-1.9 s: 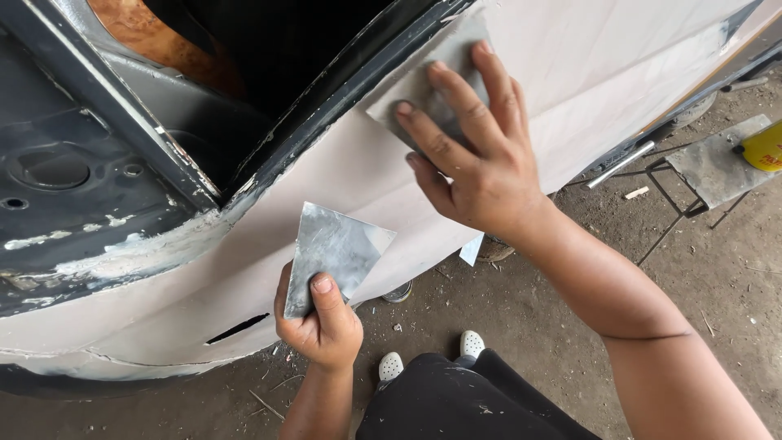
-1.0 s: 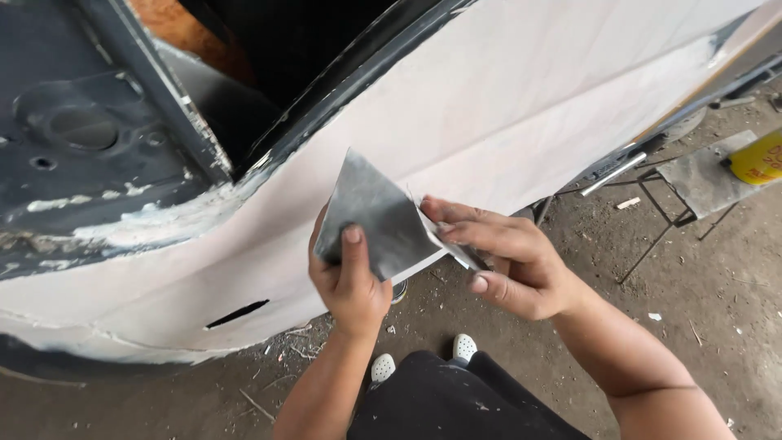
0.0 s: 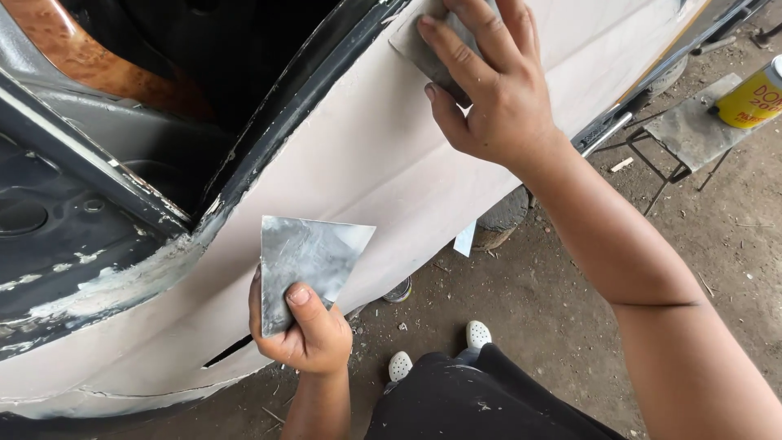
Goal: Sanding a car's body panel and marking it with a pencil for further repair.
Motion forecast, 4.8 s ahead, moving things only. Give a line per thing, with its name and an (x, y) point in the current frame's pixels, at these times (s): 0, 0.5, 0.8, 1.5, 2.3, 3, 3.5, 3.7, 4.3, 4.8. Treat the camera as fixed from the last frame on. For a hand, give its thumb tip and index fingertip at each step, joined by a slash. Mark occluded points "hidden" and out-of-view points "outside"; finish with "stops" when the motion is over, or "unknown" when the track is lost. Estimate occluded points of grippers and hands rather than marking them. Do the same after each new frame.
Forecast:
tapered light grey metal putty scraper: (305, 260) (318, 253) (311, 247) (349, 222) (326, 263) (320, 250) (333, 232) (354, 234) (348, 266) (317, 272)
squarish dark grey metal putty spreader: (437, 43) (410, 59) (432, 81) (437, 200) (419, 67) (508, 44) (423, 217) (447, 236) (435, 239) (458, 103)
left hand: (297, 286)/(283, 261) (306, 278)/(302, 252) (303, 273)/(300, 252) (325, 237)/(323, 217) (314, 291)/(275, 280) (309, 273)/(304, 251) (315, 250)/(303, 229) (334, 247)/(330, 228) (348, 285)/(331, 266) (305, 294)/(301, 275)
right hand: (444, 86)/(429, 32) (423, 117)/(404, 69) (430, 133)/(413, 86) (450, 252)/(424, 217) (421, 111)/(406, 67) (514, 47)/outside (437, 213)/(397, 182) (461, 242)/(430, 223) (448, 256)/(417, 241) (448, 141)/(452, 96)

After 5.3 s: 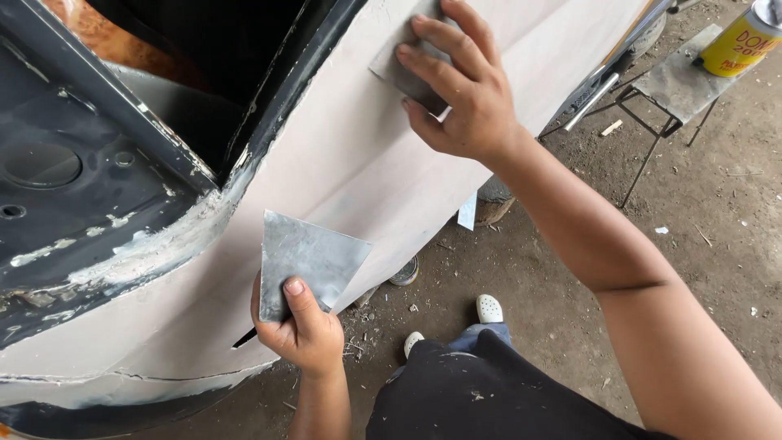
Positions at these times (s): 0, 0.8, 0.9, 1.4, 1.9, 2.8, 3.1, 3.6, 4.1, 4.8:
tapered light grey metal putty scraper: (305, 259) (350, 260) (337, 272) (339, 285) (320, 316) (316, 329) (316, 330) (324, 325) (328, 328) (327, 333)
squarish dark grey metal putty spreader: (415, 55) (364, 274) (371, 269) (382, 281) (390, 290) (393, 228) (361, 177) (328, 140) (325, 142) (313, 174)
left hand: (291, 279)/(290, 264) (323, 280)/(313, 256) (318, 293)/(305, 268) (352, 295)/(323, 286) (310, 336)/(297, 325) (307, 341)/(293, 334) (305, 339)/(298, 333) (308, 335)/(305, 328) (314, 336)/(311, 329) (315, 346)/(312, 337)
right hand: (414, 95)/(400, 51) (413, 302)/(374, 282) (409, 294)/(373, 278) (404, 325)/(384, 325) (395, 301)/(374, 298) (404, 220)/(384, 212) (377, 164)/(354, 168) (344, 119)/(328, 120) (338, 126)/(321, 122) (328, 199)/(287, 176)

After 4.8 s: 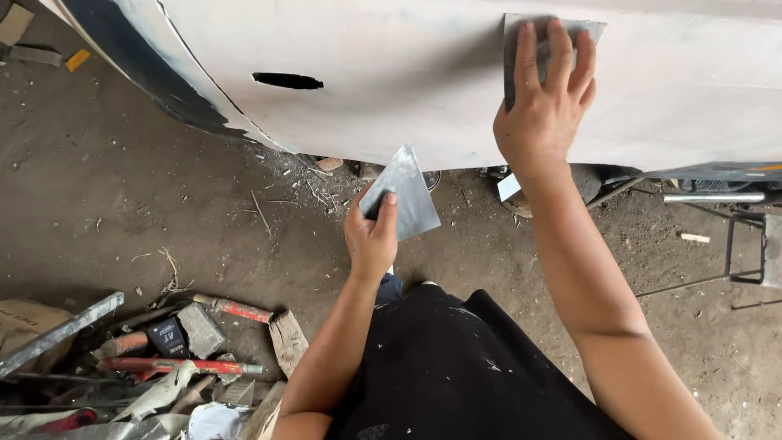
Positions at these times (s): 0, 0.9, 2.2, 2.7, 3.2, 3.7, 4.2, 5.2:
tapered light grey metal putty scraper: (404, 196) (421, 196) (409, 181) (402, 177) (393, 156) (455, 168) (462, 168) (502, 178)
squarish dark grey metal putty spreader: (547, 59) (439, 220) (530, 114) (589, 125) (455, 191) (492, 192) (619, 129) (568, 224)
left hand: (389, 196)/(389, 185) (416, 208)/(413, 186) (398, 181)/(399, 167) (390, 175)/(390, 162) (376, 152)/(369, 133) (440, 173)/(432, 148) (449, 167)/(445, 148) (489, 175)/(489, 152)
right hand: (524, 95)/(530, 35) (457, 250)/(431, 221) (511, 139)/(559, 105) (570, 147)/(612, 117) (456, 218)/(450, 173) (501, 238)/(500, 195) (601, 155)/(648, 129) (544, 258)/(562, 217)

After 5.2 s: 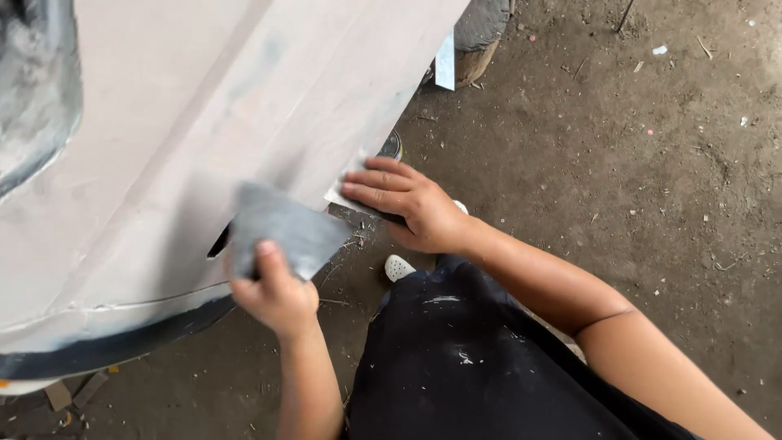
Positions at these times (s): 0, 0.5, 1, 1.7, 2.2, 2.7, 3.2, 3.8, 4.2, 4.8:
tapered light grey metal putty scraper: (283, 231) (281, 228) (292, 224) (308, 185) (397, 118) (427, 91) (465, 134) (468, 171) (541, 117) (559, 68)
squarish dark grey metal putty spreader: (358, 192) (374, 72) (349, 31) (408, 170) (433, 152) (462, 145) (539, 60) (602, 27) (632, 105) (596, 87)
left hand: (268, 248)/(253, 232) (267, 246)/(260, 228) (274, 241)/(269, 226) (289, 213)/(257, 181) (365, 147)/(361, 102) (396, 125)/(393, 80) (435, 121)/(454, 98) (482, 128)/(505, 136) (532, 91)/(537, 97) (552, 90)/(536, 67)
right hand: (386, 223)/(341, 201) (396, 115)/(356, 80) (376, 77)/(328, 42) (432, 212)/(405, 170) (439, 195)/(426, 160) (459, 187)/(454, 145) (522, 117)/(504, 89) (612, 42)/(626, 9) (654, 83)/(651, 37) (623, 122)/(589, 104)

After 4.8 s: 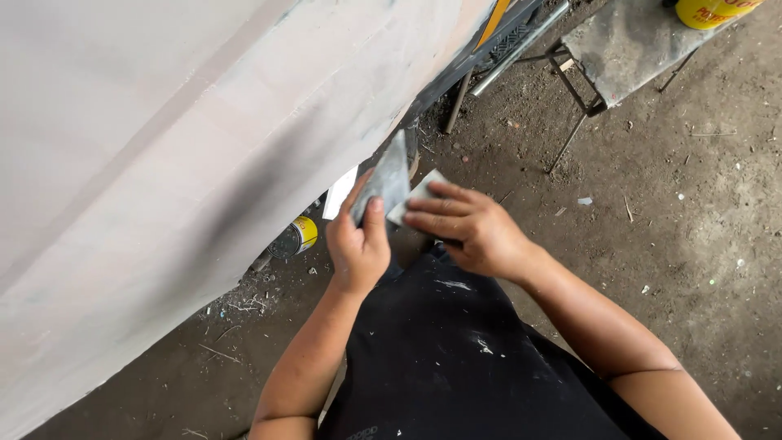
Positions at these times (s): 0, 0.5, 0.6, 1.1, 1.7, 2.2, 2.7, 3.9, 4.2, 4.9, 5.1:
tapered light grey metal putty scraper: (386, 182) (267, 219) (267, 220) (299, 208) (278, 209) (250, 216) (287, 206) (253, 272) (256, 273) (255, 241) (252, 233)
squarish dark grey metal putty spreader: (422, 202) (434, 8) (426, 11) (384, 14) (413, 26) (357, 98) (349, 155) (312, 142) (443, 39) (309, 170) (327, 251)
left hand: (377, 200)/(368, 176) (258, 244)/(230, 220) (256, 245)/(229, 222) (285, 232)/(275, 206) (267, 230)/(258, 204) (235, 248)/(216, 222) (277, 231)/(270, 219) (236, 293)/(230, 270) (241, 295)/(239, 271) (246, 269)/(226, 243) (233, 261)/(212, 235)
right hand: (445, 234)/(408, 218) (432, 25)/outside (421, 30)/outside (390, 68)/(377, 11) (418, 67)/(400, 21) (386, 134)/(361, 92) (382, 173)/(349, 140) (342, 151)/(328, 113) (438, 62)/(431, 26) (341, 186)/(306, 152) (348, 265)/(313, 242)

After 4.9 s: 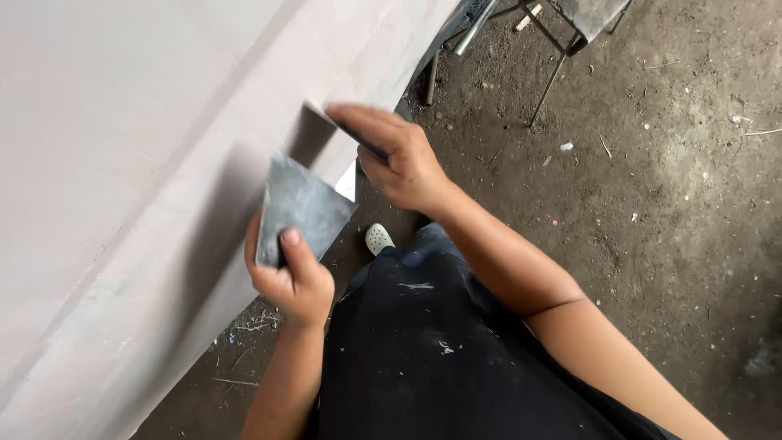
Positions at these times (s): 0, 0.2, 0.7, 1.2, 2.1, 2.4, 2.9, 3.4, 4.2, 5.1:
tapered light grey metal putty scraper: (297, 208) (296, 197) (310, 228) (265, 253) (308, 280) (329, 341) (396, 347) outside outside outside
squarish dark grey metal putty spreader: (342, 126) (373, 198) (372, 222) (352, 62) (343, 221) (373, 262) (418, 323) (437, 403) outside outside
left hand: (293, 235)/(268, 215) (282, 225)/(255, 206) (293, 240)/(288, 217) (255, 275)/(238, 251) (300, 298)/(282, 294) (336, 361)/(313, 361) (404, 376)/(373, 361) outside outside outside
right hand: (372, 141)/(341, 104) (393, 214)/(362, 187) (391, 247)/(352, 233) (360, 88)/(350, 35) (357, 227)/(315, 220) (430, 270)/(393, 284) (452, 328)/(430, 355) (471, 399)/(451, 420) outside outside

